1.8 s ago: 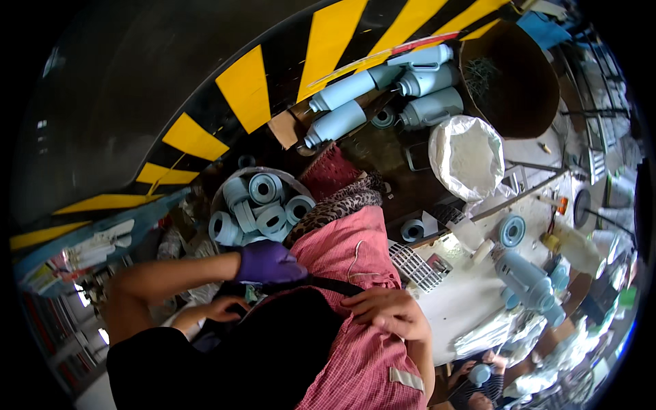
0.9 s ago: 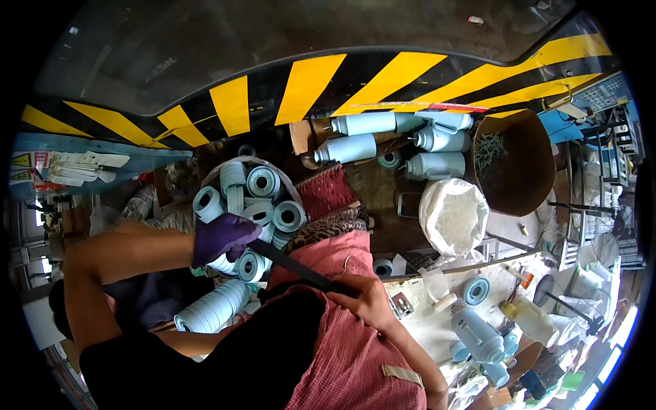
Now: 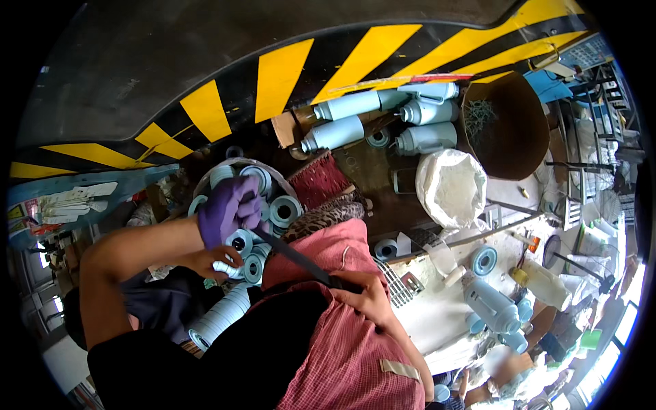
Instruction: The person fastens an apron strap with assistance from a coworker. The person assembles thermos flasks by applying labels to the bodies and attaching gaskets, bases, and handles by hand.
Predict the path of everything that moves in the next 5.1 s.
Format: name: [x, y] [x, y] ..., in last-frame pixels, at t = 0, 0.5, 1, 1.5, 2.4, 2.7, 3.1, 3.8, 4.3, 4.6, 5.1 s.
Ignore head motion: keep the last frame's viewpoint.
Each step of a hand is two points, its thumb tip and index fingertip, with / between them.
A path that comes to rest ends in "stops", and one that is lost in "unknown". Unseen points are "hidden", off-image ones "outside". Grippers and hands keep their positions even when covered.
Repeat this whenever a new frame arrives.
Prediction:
left hand: [259, 188]/[245, 205] [300, 253]/[304, 245] [306, 279]/[291, 273] [297, 271]/[295, 275] [358, 335]/[368, 333] [332, 348]/[330, 358] [319, 380]/[302, 377] [316, 378]/[301, 370] [273, 338]/[287, 328] [282, 343]/[297, 332] [298, 354]/[306, 352]
right hand: [328, 293]/[329, 275] [359, 281]/[351, 269] [323, 299]/[326, 277] [324, 305]/[327, 283] [348, 349]/[353, 343] [295, 348]/[295, 346] [288, 327]/[289, 318] [289, 359]/[295, 351] [289, 371]/[275, 366] [288, 365]/[272, 362] [288, 382]/[275, 370]

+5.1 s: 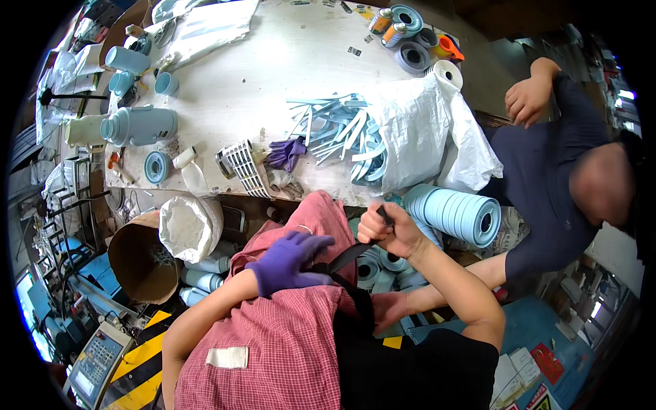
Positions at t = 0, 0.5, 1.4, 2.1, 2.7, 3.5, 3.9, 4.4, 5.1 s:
left hand: [325, 277]/[325, 249] [260, 344]/[297, 328] [258, 343]/[294, 328] [263, 348]/[296, 337] [264, 349]/[296, 338] [260, 348]/[290, 333] [261, 351]/[290, 333] [261, 354]/[284, 335] [288, 286]/[294, 270]
right hand: [385, 203]/[391, 227] [330, 276]/[328, 267] [327, 285]/[323, 275] [354, 298]/[349, 276] [389, 222]/[390, 220] [302, 302]/[286, 273] [313, 296]/[308, 272] [385, 222]/[385, 224] [391, 277]/[373, 278]

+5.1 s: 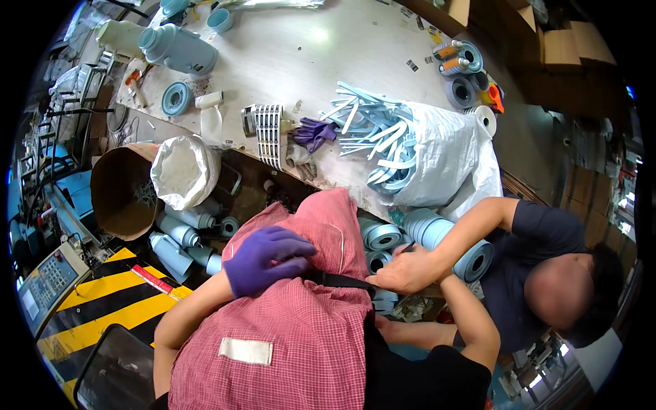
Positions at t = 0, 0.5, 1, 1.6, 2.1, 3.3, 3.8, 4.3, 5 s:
left hand: [302, 265]/[312, 250] [294, 295]/[312, 289] [326, 292]/[324, 267] [304, 288]/[294, 268] [279, 293]/[274, 276] [263, 271]/[264, 269] [247, 282]/[250, 280] [277, 233]/[268, 229] [278, 218]/[277, 213]
right hand: [390, 284]/[372, 280] [365, 306]/[366, 296] [371, 269]/[376, 269] [369, 276]/[373, 274] [358, 295]/[365, 290] [323, 212]/[326, 209] [292, 244]/[304, 241] [256, 176]/[260, 179] [239, 165]/[240, 166]

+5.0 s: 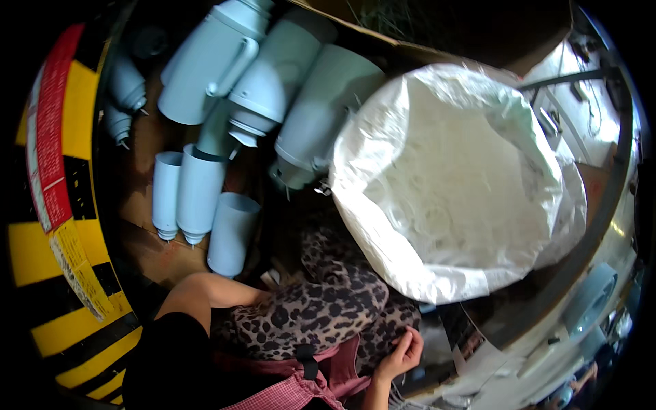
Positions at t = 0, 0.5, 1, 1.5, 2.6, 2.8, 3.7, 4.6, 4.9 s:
light blue thermos body: [233, 234] [233, 234] [233, 234] [233, 234] [233, 234] [233, 234] [233, 234] [233, 234] [262, 234]
light blue thermos body: [126, 84] [126, 84] [126, 84] [135, 92] [182, 141] stops
light blue thermos body: [118, 125] [118, 125] [118, 125] [118, 125] [120, 91] [107, 98] [147, 184] [343, 328] [242, 294]
left hand: [303, 290]/[311, 278] [230, 171]/[237, 171] [148, 118]/[145, 128] [176, 138]/[182, 137] [144, 89]/[136, 98] [130, 102]/[121, 113] [174, 184]/[161, 178] [231, 233]/[221, 221] [239, 247]/[234, 242]
right hand: [410, 333]/[407, 328] [417, 344]/[418, 338] [441, 335]/[445, 333] [433, 326]/[436, 326] unknown

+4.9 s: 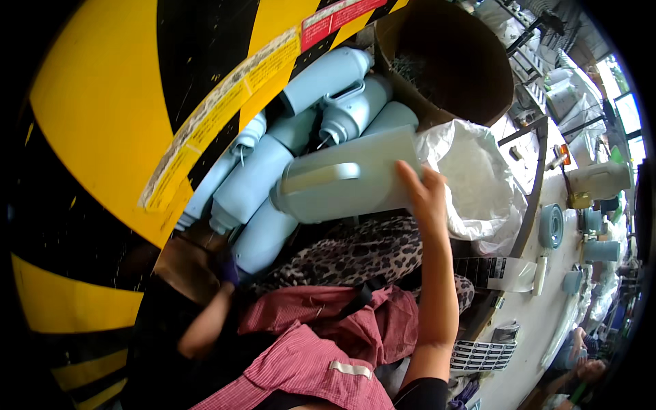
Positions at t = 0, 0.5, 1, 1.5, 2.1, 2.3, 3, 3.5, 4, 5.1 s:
light blue thermos body: [263, 236] [268, 236] [248, 230] [242, 271] [474, 294] [466, 345] [382, 327] [396, 325] [404, 335] [427, 256]
light blue thermos body: [348, 176] [400, 134] [385, 121] stops
light blue round plastic neck piece with stem: hidden hidden hidden [234, 272] [483, 353] [473, 387] [452, 305] [449, 292] [456, 303] hidden
left hand: [239, 245]/[231, 242] [256, 232]/[248, 227] [231, 223]/[222, 219] [232, 290]/[231, 289] [426, 378]/[507, 322] [429, 408]/[533, 324] [408, 309]/[450, 269] [422, 311]/[450, 268] [442, 333]/[476, 288] [426, 278]/[440, 244]
right hand: [405, 164]/[402, 173] [379, 137]/[380, 120] [494, 187]/[530, 203] [358, 284]/[369, 262] [434, 384]/[498, 350] [429, 404]/[489, 374] [436, 314]/[451, 315] [424, 311]/[442, 305] [433, 318]/[445, 327] [465, 186]/[467, 182]

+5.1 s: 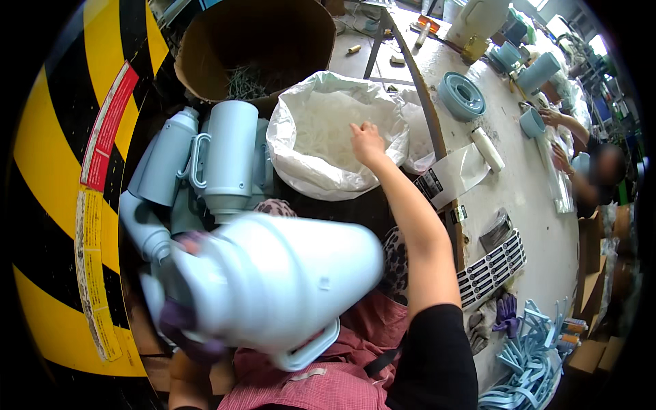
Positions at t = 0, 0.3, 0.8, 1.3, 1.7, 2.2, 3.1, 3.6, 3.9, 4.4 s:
light blue thermos body: [282, 282] [344, 275] [339, 286] [332, 282] [327, 273] [336, 261] [347, 270] [310, 243] [329, 279] [329, 279]
translucent white gasket ring: [358, 129] [349, 139] [350, 296] [347, 280] [344, 274] [346, 253] [349, 287] hidden hidden hidden
white backing strip with black labels: [449, 176] [449, 176] [449, 176] [449, 176] [449, 176] [449, 176] [449, 176] [449, 176] [437, 191] [458, 177]
left hand: [261, 323]/[222, 301] [359, 333]/[347, 310] [335, 310]/[330, 304] [349, 304]/[325, 285] [355, 313]/[339, 269] [362, 294]/[351, 254] [354, 304]/[338, 291] [260, 219]/[261, 176] [368, 185]/[361, 155] [434, 188]/[435, 185]
right hand: [346, 138]/[346, 133] [352, 146]/[356, 147] [360, 302]/[376, 258] [356, 280]/[350, 263] [346, 304]/[346, 288] [352, 279]/[354, 262] [365, 316]/[358, 305] [436, 223]/[436, 209] [433, 225]/[436, 212] [450, 192]/[459, 182]

